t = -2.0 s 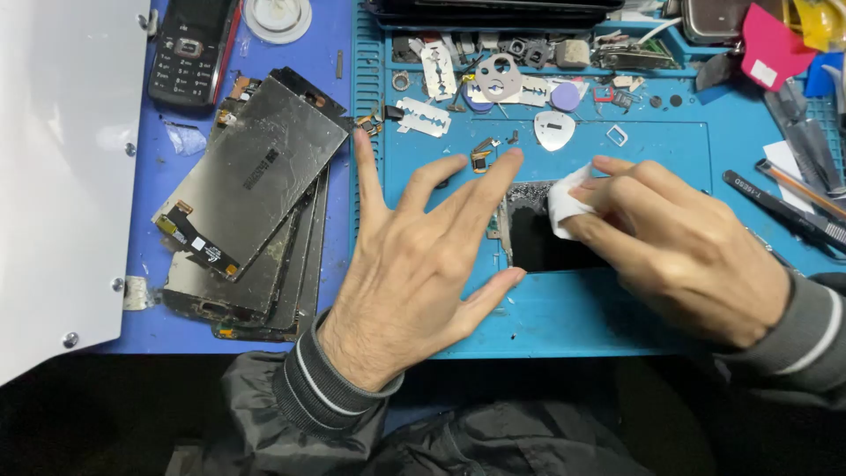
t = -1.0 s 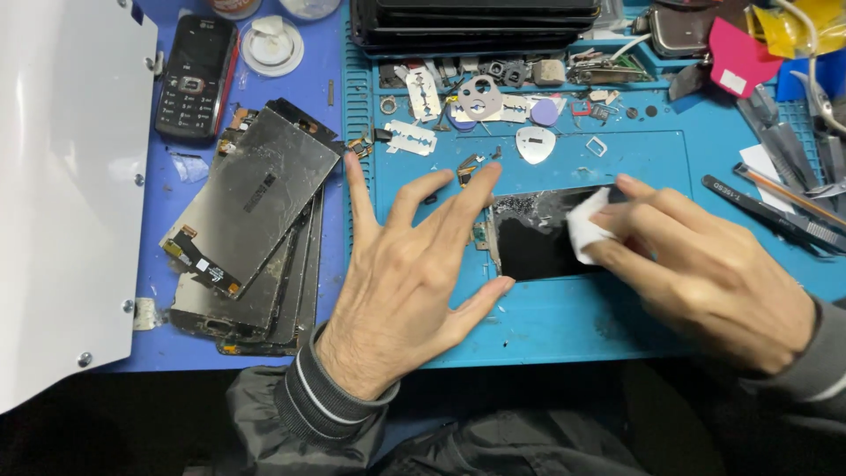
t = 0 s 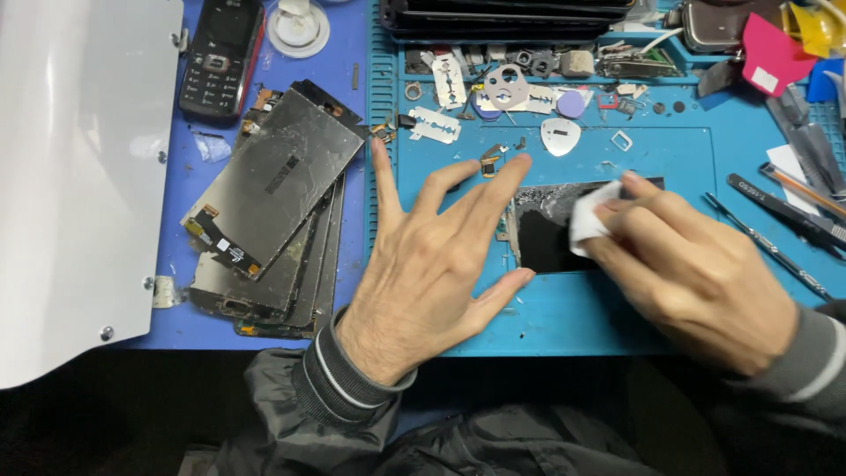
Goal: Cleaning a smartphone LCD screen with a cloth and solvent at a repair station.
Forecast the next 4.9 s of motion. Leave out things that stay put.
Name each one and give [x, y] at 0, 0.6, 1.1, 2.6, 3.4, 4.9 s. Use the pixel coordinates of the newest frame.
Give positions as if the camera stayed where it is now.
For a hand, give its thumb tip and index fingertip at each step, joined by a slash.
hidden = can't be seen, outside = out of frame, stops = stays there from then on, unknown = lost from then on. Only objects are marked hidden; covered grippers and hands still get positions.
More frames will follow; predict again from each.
white cleaning cloth: [592, 217] [571, 225] [589, 228] [668, 265] [572, 301] [246, 239]
clear plastic solvent bottle: outside outside outside outside outside [393, 100]
left hand: [530, 279]/[524, 157] [533, 278]/[526, 155] [529, 279]/[521, 158] [680, 322]/[669, 264] [572, 337]/[595, 296] [216, 269]/[253, 267]
right hand: [617, 255]/[591, 239] [594, 256]/[574, 247] [626, 254]/[590, 250] [667, 273]/[700, 224] [598, 307]/[628, 296] unknown

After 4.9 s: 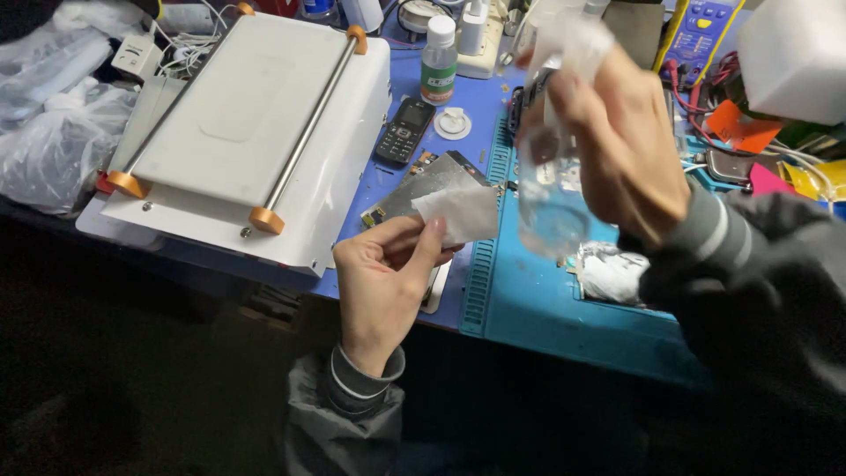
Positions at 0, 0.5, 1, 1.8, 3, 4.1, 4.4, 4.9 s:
white cleaning cloth: [457, 214] [473, 218] [524, 247] [665, 385] [638, 257] [621, 251] stops
clear plastic solvent bottle: [554, 156] [495, 52] [510, 94] stops
left hand: [443, 223]/[449, 234] [459, 227]/[464, 217] [509, 255]/[514, 243] [636, 371]/[649, 370] [609, 308]/[598, 195] [610, 315]/[600, 205] stops
right hand: [564, 71]/[521, 68] [501, 2]/outside [541, 256]/[525, 237] [685, 407]/[683, 394] [658, 279]/[638, 262] [644, 266]/[616, 258] [631, 269]/[608, 261] [638, 267]/[615, 256]

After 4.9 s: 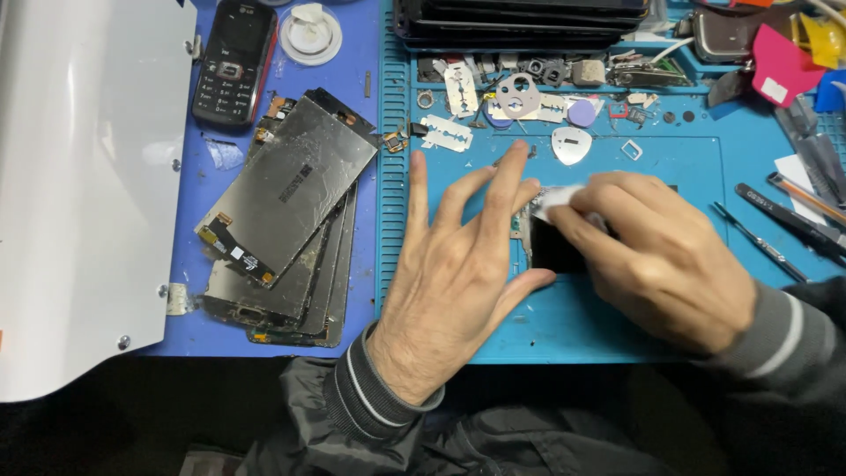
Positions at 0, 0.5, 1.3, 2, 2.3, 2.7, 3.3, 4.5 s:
white cleaning cloth: [556, 202] [576, 211] [604, 205] [583, 193] [591, 188] [577, 191] [701, 241] [714, 292]
left hand: [552, 287]/[523, 149] [555, 284]/[518, 149] [554, 287]/[527, 154] [561, 290]/[537, 155] [563, 289]/[540, 158] [561, 288]/[532, 161] [574, 249]/[561, 176] [742, 274]/[741, 270]
right hand: [582, 229]/[552, 210] [607, 234]/[570, 220] [639, 234]/[599, 216] [611, 227]/[580, 201] [623, 220]/[582, 196] [602, 212]/[572, 196] [743, 243]/[708, 223] [696, 313]/[684, 246]

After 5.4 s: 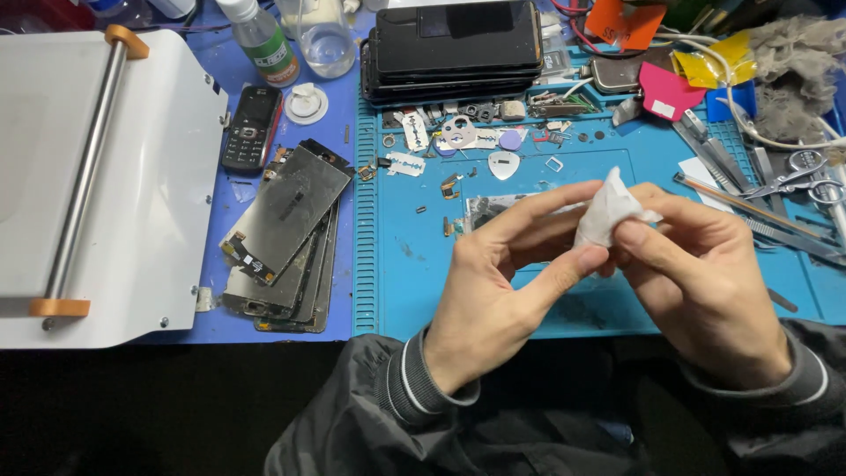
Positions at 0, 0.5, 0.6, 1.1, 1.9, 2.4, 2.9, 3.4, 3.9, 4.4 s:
white cleaning cloth: [611, 216] [618, 228] [626, 233] [649, 244] [535, 209] [498, 201] [517, 199] [510, 193] [508, 189] [483, 190]
left hand: [606, 256]/[606, 189] [581, 253]/[591, 205] [583, 253]/[596, 226] [591, 252]/[598, 256] [497, 275]/[448, 176] [490, 270]/[426, 153] [488, 264]/[428, 154] [490, 265]/[433, 157] stops
right hand: [627, 233]/[616, 231] [629, 230]/[617, 230] [634, 233]/[607, 228] [637, 246]/[630, 253] [566, 222]/[539, 208] [513, 207]/[501, 199] [532, 216]/[523, 204] [529, 210]/[511, 195] [526, 203]/[511, 190] [495, 204]/[486, 189]

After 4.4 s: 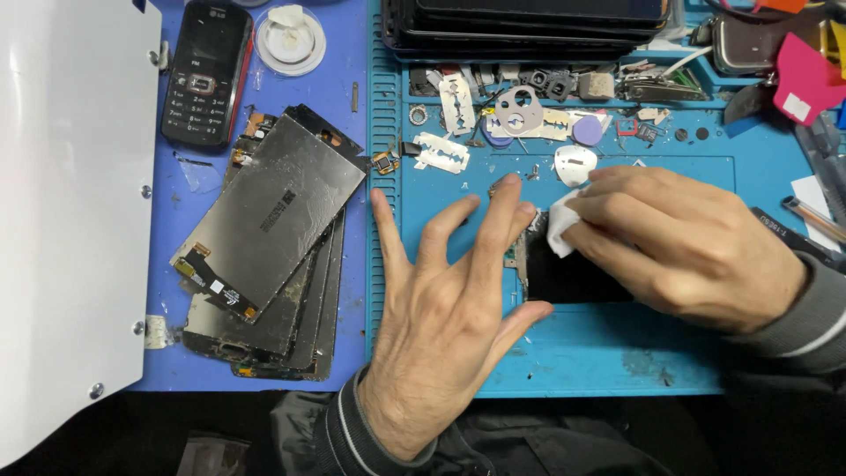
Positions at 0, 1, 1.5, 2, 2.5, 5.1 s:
white cleaning cloth: [563, 223] [566, 245] [591, 253] [694, 273] [477, 457] [220, 461]
left hand: [551, 316]/[512, 183] [554, 319]/[508, 185] [559, 326]/[514, 200] [571, 334]/[570, 221] [453, 475]/[435, 460] outside/[165, 429]
right hand: [581, 248]/[568, 222] [593, 268]/[579, 245] [639, 268]/[608, 258] [724, 306]/[651, 258] [519, 434]/[520, 369] [108, 372]/outside

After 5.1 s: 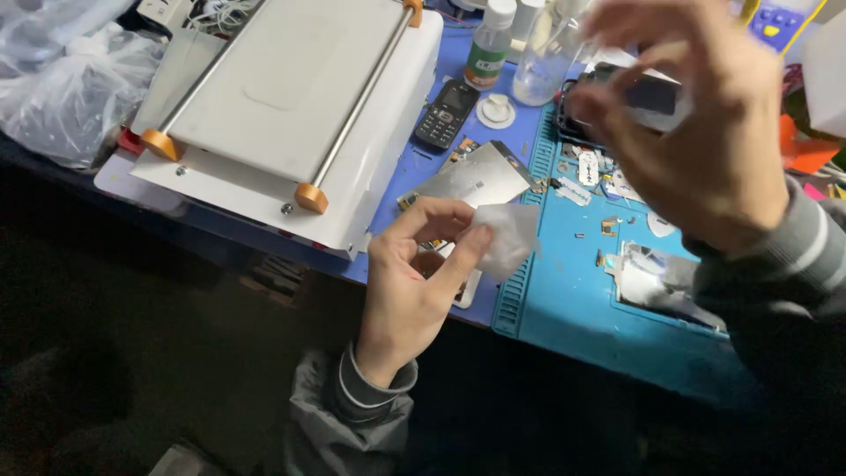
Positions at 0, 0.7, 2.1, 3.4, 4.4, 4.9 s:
white cleaning cloth: [505, 237] [584, 255] [695, 281] [649, 277] [630, 276] [627, 274]
left hand: [484, 230]/[476, 222] [576, 292]/[573, 237] [685, 374]/[651, 297] [670, 365]/[628, 300] stops
right hand: [541, 149]/[546, 94] [577, 254]/[595, 260] [703, 291]/[702, 282] [670, 281]/[644, 274] [651, 283]/[632, 271] [646, 284]/[629, 272]

